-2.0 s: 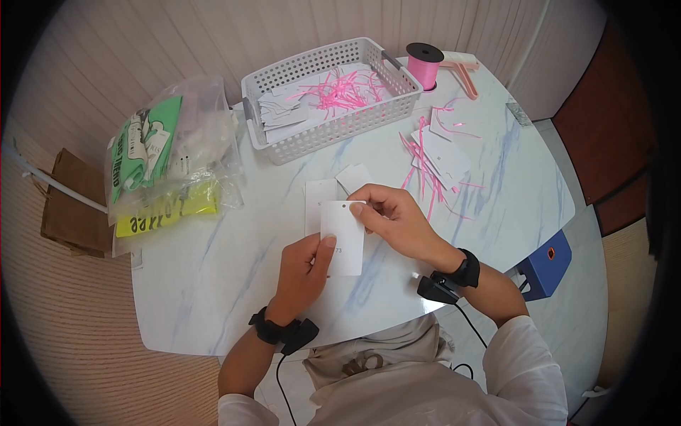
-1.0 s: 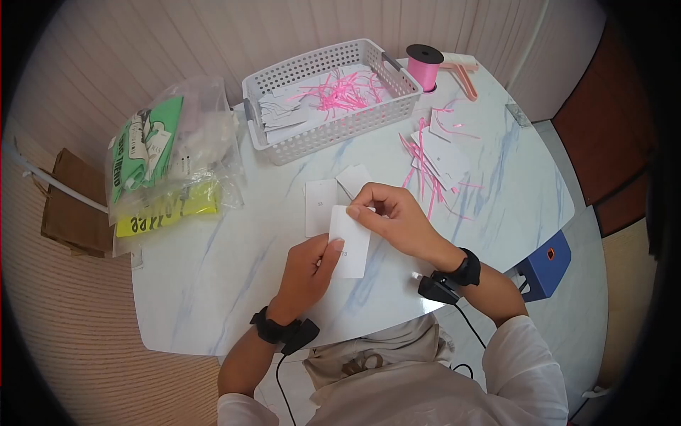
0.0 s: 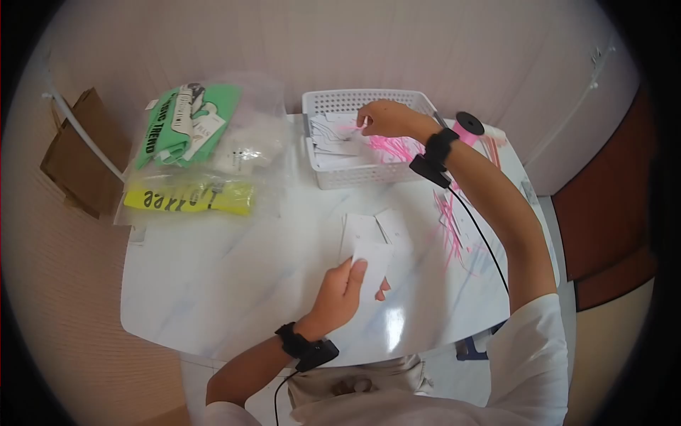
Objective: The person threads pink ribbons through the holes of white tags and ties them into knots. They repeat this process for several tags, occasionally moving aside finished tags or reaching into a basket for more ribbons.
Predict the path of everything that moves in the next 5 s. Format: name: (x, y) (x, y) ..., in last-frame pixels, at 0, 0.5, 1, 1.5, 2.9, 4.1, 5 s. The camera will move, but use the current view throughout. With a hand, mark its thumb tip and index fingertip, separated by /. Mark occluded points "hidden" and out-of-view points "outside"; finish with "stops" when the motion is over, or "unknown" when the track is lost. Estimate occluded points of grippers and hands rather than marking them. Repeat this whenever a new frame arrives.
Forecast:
white paper tags: (370, 271) (374, 270) (351, 253) (356, 262) (365, 270) stops
pink ribbon piece: hidden (354, 135) (398, 91) (394, 245) (406, 251) stops
left hand: (362, 260)/(379, 270) (366, 264)/(382, 267) (344, 246)/(367, 255) (345, 243)/(373, 237) (357, 251)/(377, 257) (361, 251)/(381, 251) (360, 255)/(379, 261)
right hand: (366, 133)/(362, 125) (357, 131)/(357, 124) (393, 83)/(390, 94) (397, 252)/(389, 258) (398, 252)/(398, 249) stops

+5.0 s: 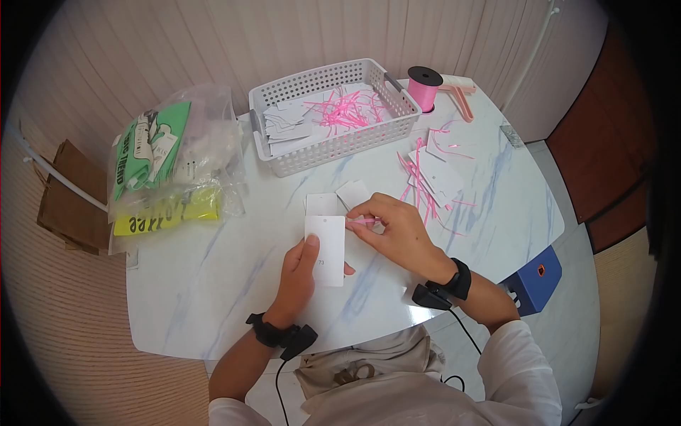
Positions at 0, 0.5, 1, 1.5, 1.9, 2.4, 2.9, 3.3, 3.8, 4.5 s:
white paper tags: (327, 251) (322, 249) (321, 249) (335, 255) (340, 258) (340, 257) (335, 256) (332, 253) (336, 255) (346, 264)
pink ribbon piece: (362, 222) (357, 223) (357, 221) (366, 231) (361, 236) (347, 233) (345, 230) (344, 230) (341, 224) (357, 233)
left hand: (310, 234)/(338, 237) (305, 230)/(336, 226) (305, 229)/(337, 224) (326, 239)/(349, 238) (335, 245)/(353, 250) (334, 245)/(350, 251) (326, 241)/(343, 237) (324, 240)/(339, 228) (327, 242)/(343, 231) (337, 249)/(356, 239)
right hand: (352, 227)/(354, 218) (357, 229)/(349, 221) (360, 225)/(358, 218) (363, 233)/(358, 228) (359, 236)/(359, 233) (356, 237)/(351, 232) (350, 234)/(352, 229) (346, 238)/(351, 232) (347, 235)/(349, 229) (374, 188)/(372, 193)

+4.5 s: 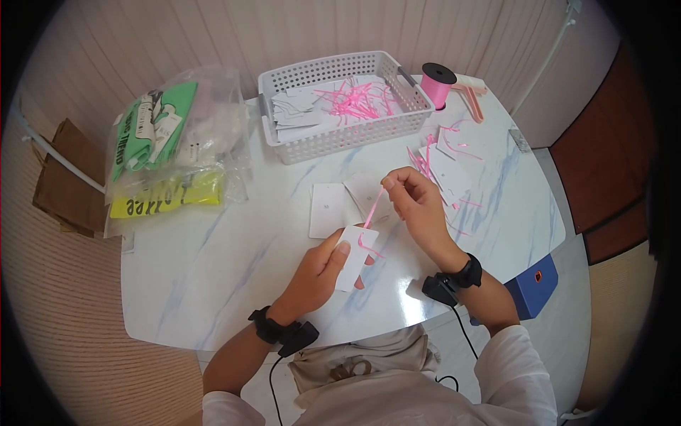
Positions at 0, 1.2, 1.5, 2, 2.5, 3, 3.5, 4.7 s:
white paper tags: (353, 258) (348, 253) (336, 246) (344, 252) (345, 257) (344, 262) (336, 253) (337, 247)
pink ribbon piece: (366, 226) (356, 223) (341, 217) (349, 224) (342, 223) (333, 228) (342, 229) (352, 224)
left hand: (346, 242)/(365, 232) (337, 235)/(355, 225) (326, 227)/(343, 217) (335, 235)/(350, 231) (336, 229)/(350, 231) (337, 234)/(344, 227) (331, 230)/(334, 227) (328, 232)/(327, 206)
right hand: (386, 181)/(383, 187) (372, 197)/(368, 199) (365, 211)/(358, 206) (358, 223)/(357, 217) (355, 231)/(354, 227) (353, 250)/(349, 246) (353, 229)/(351, 229) (354, 228)/(350, 234)

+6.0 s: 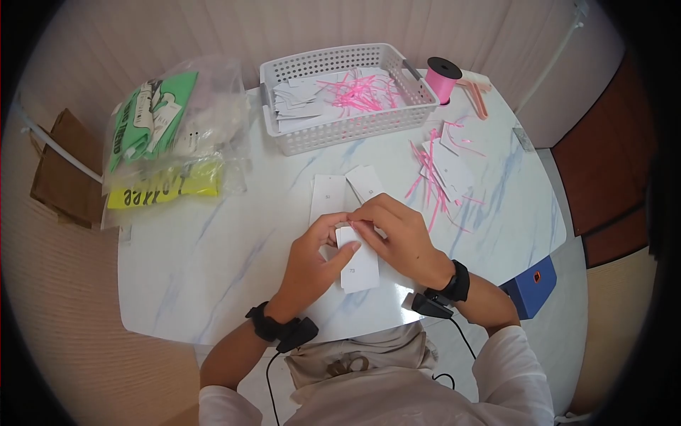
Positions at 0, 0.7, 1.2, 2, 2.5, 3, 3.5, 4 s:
white paper tags: (359, 259) (335, 256) (334, 257) (336, 246) (344, 224) (408, 148) (436, 154) (436, 154)
pink ribbon piece: (346, 224) (329, 222) (334, 231) (329, 213) (337, 192) (401, 115) (434, 133) (434, 133)
left hand: (352, 242)/(350, 219) (322, 219)/(323, 218) (319, 219)/(321, 218) (309, 211)/(313, 209) (297, 205)/(310, 206) (297, 203)/(311, 207) (326, 210)/(300, 213) (316, 211)/(296, 222)
right hand: (359, 223)/(359, 214) (349, 239)/(338, 227) (347, 252)/(333, 230) (347, 228)/(345, 209) (353, 222)/(357, 229) (432, 140)/(421, 139) (369, 203)/(389, 192) (381, 197)/(393, 194)

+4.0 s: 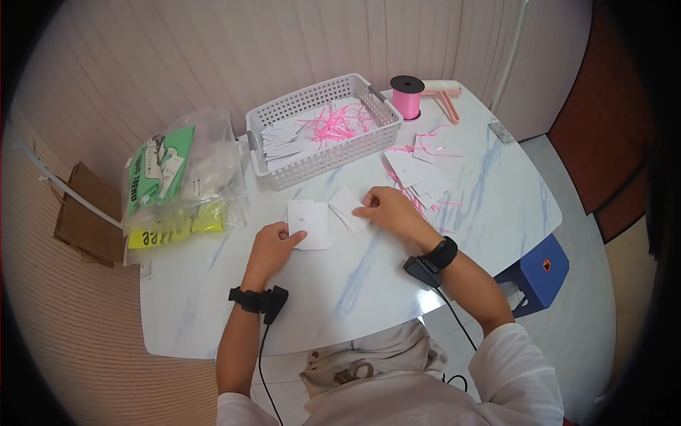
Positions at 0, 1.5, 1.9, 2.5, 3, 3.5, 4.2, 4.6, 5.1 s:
white paper tag: (303, 224) (331, 243) (320, 234) (330, 246) stops
white paper tag: (350, 209) (334, 242) (349, 226) (336, 246) stops
left hand: (303, 234)/(288, 246) (326, 251)/(322, 261) (314, 240)/(317, 252) (331, 253)/(328, 260) stops
right hand: (357, 214)/(370, 210) (339, 221)/(344, 224) (351, 202)/(342, 194) (338, 221)/(340, 221) stops

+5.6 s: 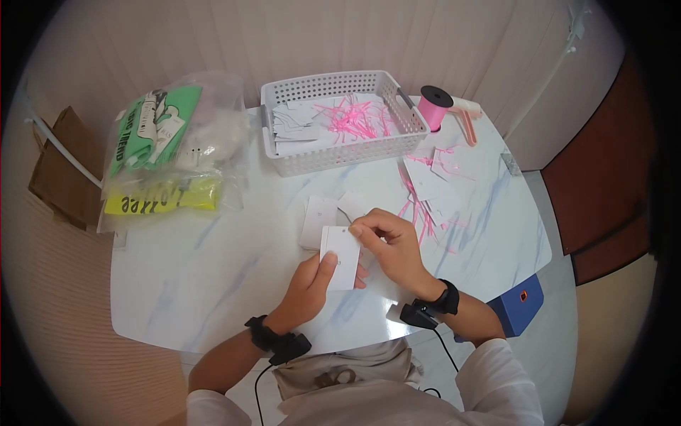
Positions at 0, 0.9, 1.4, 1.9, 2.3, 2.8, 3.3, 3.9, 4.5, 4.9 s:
white paper tag: (336, 258) (327, 247) (320, 246) (311, 240) (294, 234) (298, 231) (314, 248) (309, 244) (323, 262) (322, 256)
white paper tag: (343, 258) (331, 247) (324, 247) (313, 240) (296, 234) (299, 231) (316, 248) (311, 244) (326, 263) (324, 257)
pink ribbon piece: hidden (335, 109) (361, 78) (347, 174) (341, 235) (371, 238) (348, 255) (368, 264) (365, 268) (347, 224)
left hand: (333, 253)/(357, 256) (318, 246)/(344, 248) (313, 239)/(339, 241) (295, 229)/(337, 223) (279, 219)/(316, 206) (284, 219)/(319, 211) (300, 232)/(341, 221) (291, 232)/(332, 227) (312, 254)/(348, 254) (309, 247)/(344, 244)
right hand: (355, 232)/(352, 232) (339, 105)/(344, 109) (361, 79)/(365, 83) (353, 174)/(350, 164) (361, 265)/(356, 262) (380, 234)/(380, 229) (361, 258)/(357, 253) (400, 288)/(389, 282) (340, 242)/(328, 248) (352, 212)/(336, 220)

